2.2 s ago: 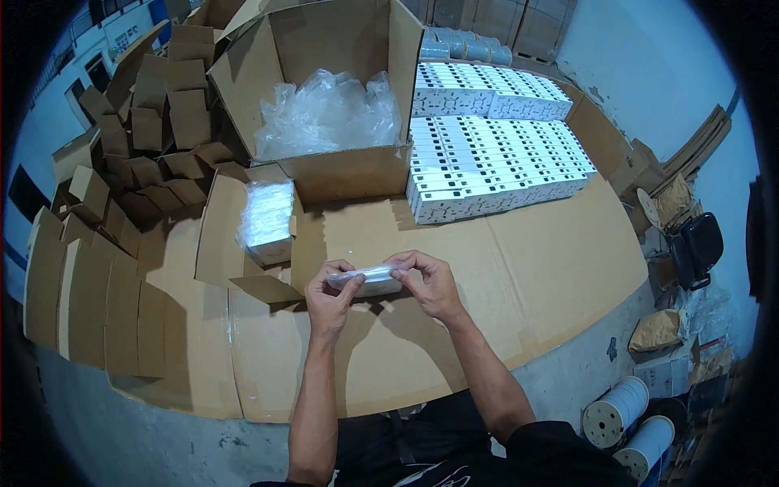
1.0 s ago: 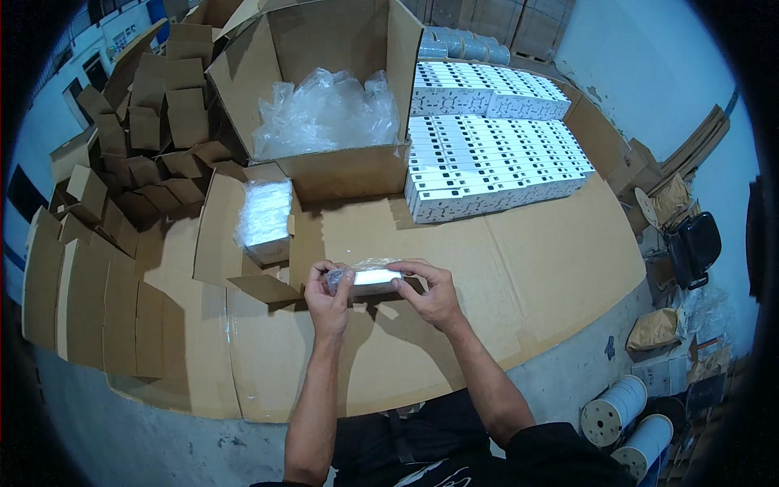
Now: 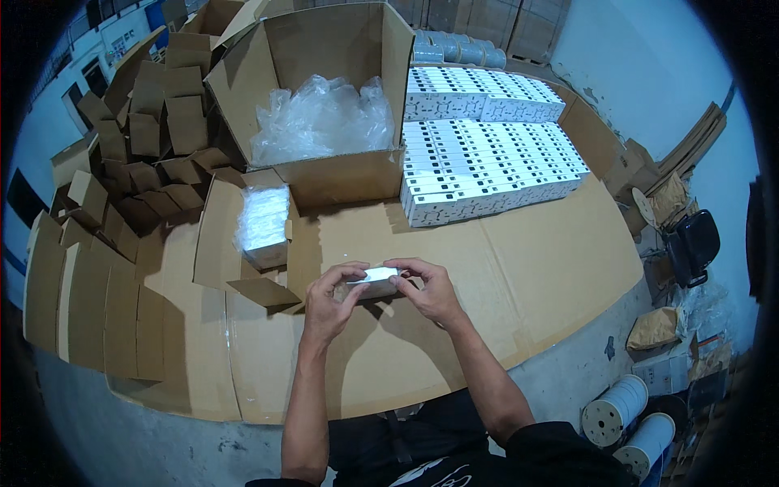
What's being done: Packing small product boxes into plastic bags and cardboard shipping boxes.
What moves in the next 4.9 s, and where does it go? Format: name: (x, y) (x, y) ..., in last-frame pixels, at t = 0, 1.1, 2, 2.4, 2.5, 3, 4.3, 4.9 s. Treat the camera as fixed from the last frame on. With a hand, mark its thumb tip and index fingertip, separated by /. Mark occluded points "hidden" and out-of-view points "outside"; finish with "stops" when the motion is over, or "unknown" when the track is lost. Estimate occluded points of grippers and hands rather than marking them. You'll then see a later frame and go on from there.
white product box wrapped in clear plastic: (374, 281) (347, 201) (257, 250) (262, 254) (260, 256) (267, 257) stops
left hand: (366, 288)/(362, 276) (386, 350)/(362, 313) (388, 346)/(364, 313) (390, 347)/(364, 316) (390, 347)/(364, 317) (389, 338)/(364, 307) (364, 244)/(360, 232) (365, 246)/(361, 234)
right hand: (395, 280)/(389, 266) (381, 212)/(381, 200) (292, 238)/(287, 227) (297, 249)/(287, 240) (294, 250)/(283, 240) (295, 261)/(292, 245) (499, 117)/(496, 99) (506, 117)/(501, 103)

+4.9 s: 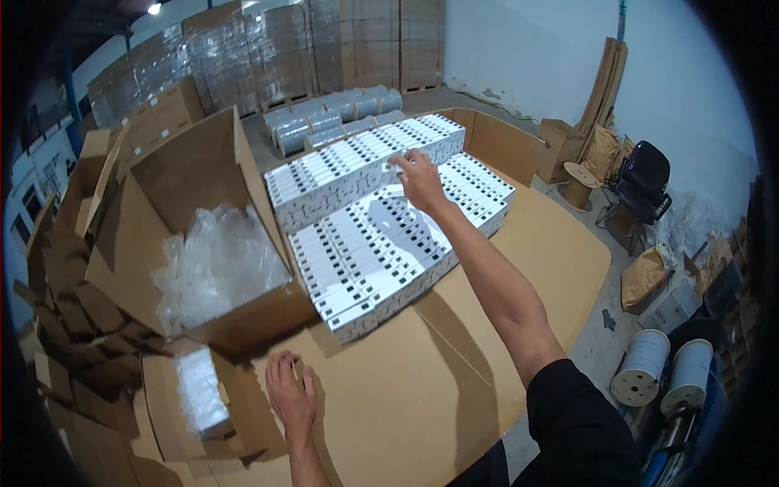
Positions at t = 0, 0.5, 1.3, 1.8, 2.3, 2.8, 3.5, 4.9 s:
white square product box with red logo: (398, 168) (318, 315) (291, 364) (295, 372) stops
clear plastic bag: hidden hidden hidden hidden hidden hidden (197, 225) (339, 399)
left hand: (307, 370)/(298, 360) (288, 373)/(286, 359) (288, 374)/(272, 357) (293, 384)/(279, 369) (303, 390)/(255, 358) (229, 268)/(221, 246) (205, 227)/(194, 225) (314, 406)/(312, 409)
right hand: (406, 174)/(394, 161) (353, 300)/(328, 279) (327, 360)/(327, 347) (329, 366)/(323, 346) (349, 366)/(333, 342) (355, 364)/(342, 350) (350, 363)/(342, 351) (351, 373)/(360, 370)

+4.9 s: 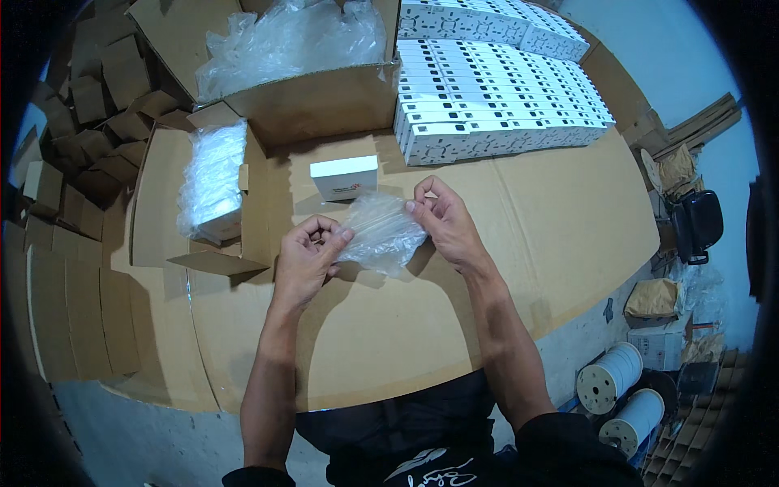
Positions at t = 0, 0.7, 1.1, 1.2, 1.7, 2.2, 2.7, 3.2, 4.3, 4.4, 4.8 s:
clear plastic bag: (381, 231) (364, 217) (395, 220) (403, 227) (374, 208) (340, 238) (367, 254) (359, 247) (349, 244) (350, 238) (371, 234)
left hand: (348, 231)/(343, 234) (352, 231)/(345, 220) (365, 242)/(354, 239) (369, 250)/(358, 247) (332, 228)/(333, 229) (304, 216)/(319, 216) (352, 231)/(333, 213) (322, 219)/(326, 220) (286, 217)/(297, 218) (319, 221)/(317, 219) (371, 250)/(356, 236)
right hand: (406, 205)/(417, 205) (386, 225)/(398, 224) (422, 197)/(422, 185) (438, 190)/(434, 176) (398, 208)/(392, 206) (377, 263)/(372, 234) (399, 226)/(395, 201) (376, 229)/(375, 228) (389, 219)/(388, 223) (392, 217)/(389, 221) (448, 182)/(436, 173)

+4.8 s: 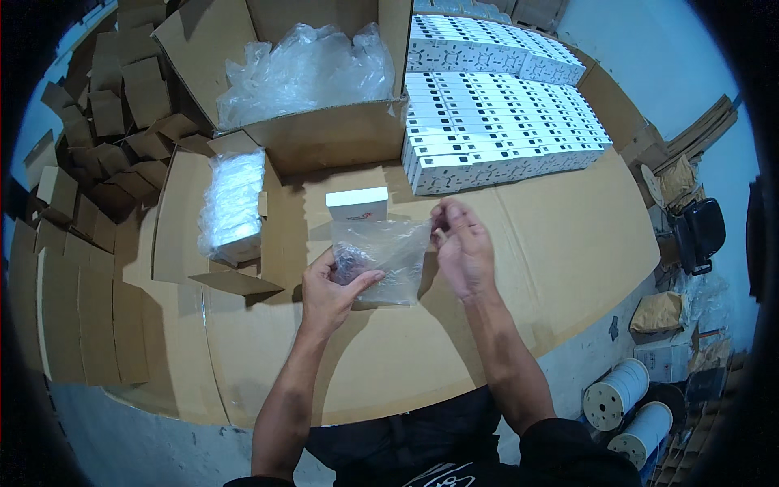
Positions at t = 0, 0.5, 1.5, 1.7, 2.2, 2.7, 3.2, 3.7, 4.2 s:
white square product box with red logo: (358, 207) (358, 207) (358, 207) (358, 207) (375, 185) (393, 169) (382, 200) (379, 219) (372, 245)
clear plastic bag: (381, 259) (376, 261) (368, 254) stops
left hand: (381, 274)/(367, 261) (382, 271)/(366, 252) (383, 278)/(357, 247) (378, 274)/(353, 248) (377, 275)/(353, 248) (377, 276)/(351, 245) (374, 274)/(348, 246) (372, 270)/(350, 245) (350, 247)/(350, 242)
right hand: (452, 210)/(441, 202) (400, 238)/(403, 226) (411, 203)/(397, 167) (396, 220)/(385, 184) (403, 199)/(412, 179) (431, 188)/(438, 179) (423, 200)/(426, 188) (414, 207)/(419, 197) (401, 221)/(403, 212)

